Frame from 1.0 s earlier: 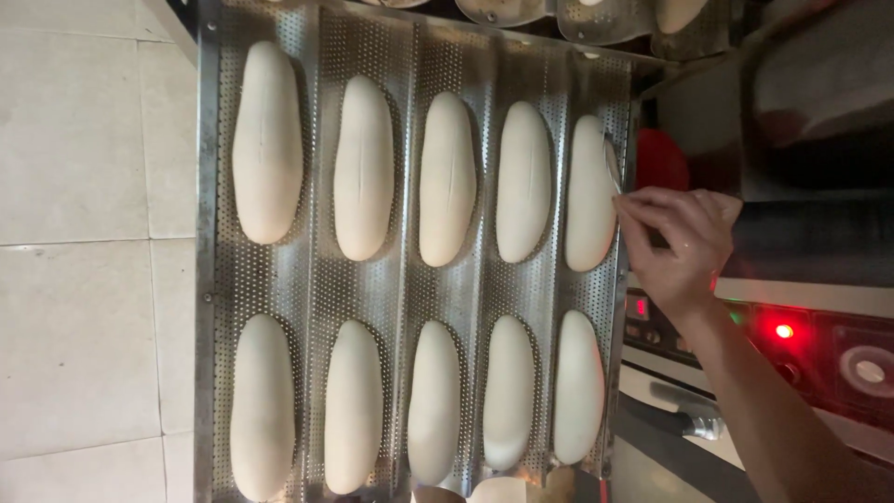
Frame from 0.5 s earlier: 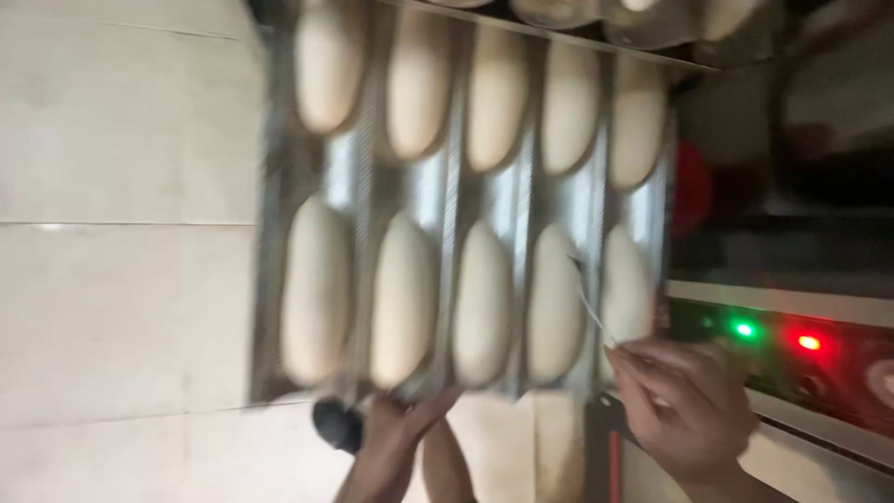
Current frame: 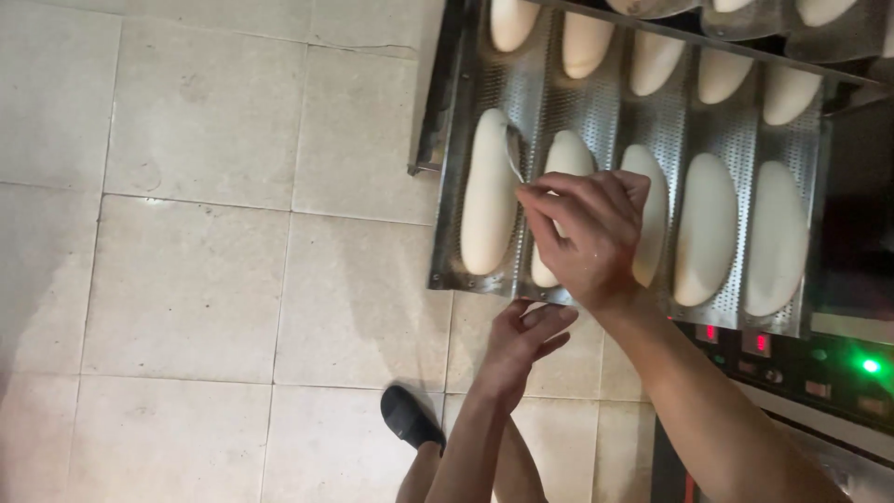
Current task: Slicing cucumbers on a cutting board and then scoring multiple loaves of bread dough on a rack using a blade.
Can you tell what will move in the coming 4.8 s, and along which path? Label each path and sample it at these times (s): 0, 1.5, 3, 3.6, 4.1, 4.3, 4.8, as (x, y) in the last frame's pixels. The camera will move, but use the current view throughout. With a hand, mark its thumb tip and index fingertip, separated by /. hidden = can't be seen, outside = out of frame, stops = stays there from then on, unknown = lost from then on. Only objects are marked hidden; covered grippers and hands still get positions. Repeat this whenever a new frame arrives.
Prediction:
perforated metal baguette tray with dough loaves: (636, 154) (627, 152) (611, 162) (607, 167) (602, 167) (605, 167) (599, 155)
thin metal scoring blade: (513, 156) (584, 225) (732, 204) (789, 246) (812, 207) (802, 204) (829, 383)
left hand: (573, 314)/(551, 299) (530, 339)/(523, 310) (583, 307)/(588, 315) (578, 307)/(580, 327) (576, 309)/(570, 311) (575, 314)/(572, 318) (563, 281)/(562, 295)
right hand: (518, 183)/(521, 198) (600, 267)/(599, 285) (733, 233)/(746, 239) (806, 296)/(814, 301) (812, 238)/(819, 246) (799, 236)/(811, 243) (849, 452)/(844, 439)

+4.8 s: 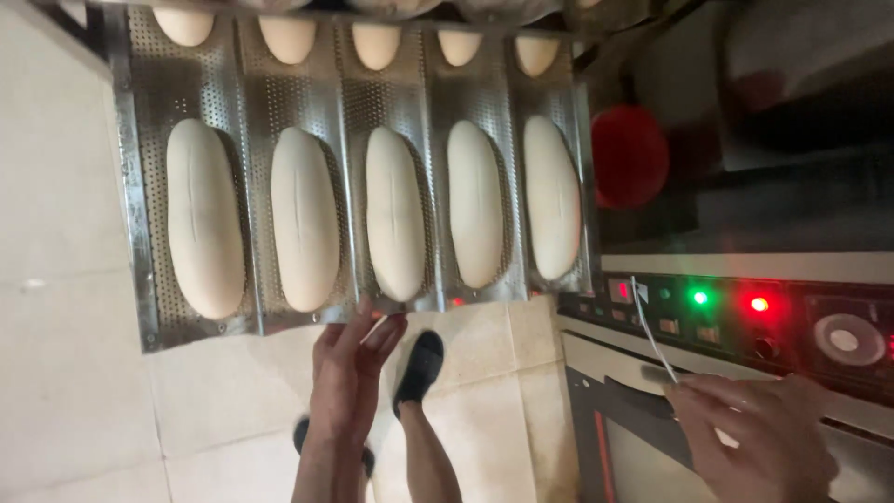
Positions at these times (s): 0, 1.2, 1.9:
thin metal scoring blade: (651, 335) outside outside
left hand: (365, 303)/(369, 319) outside/(769, 462) outside

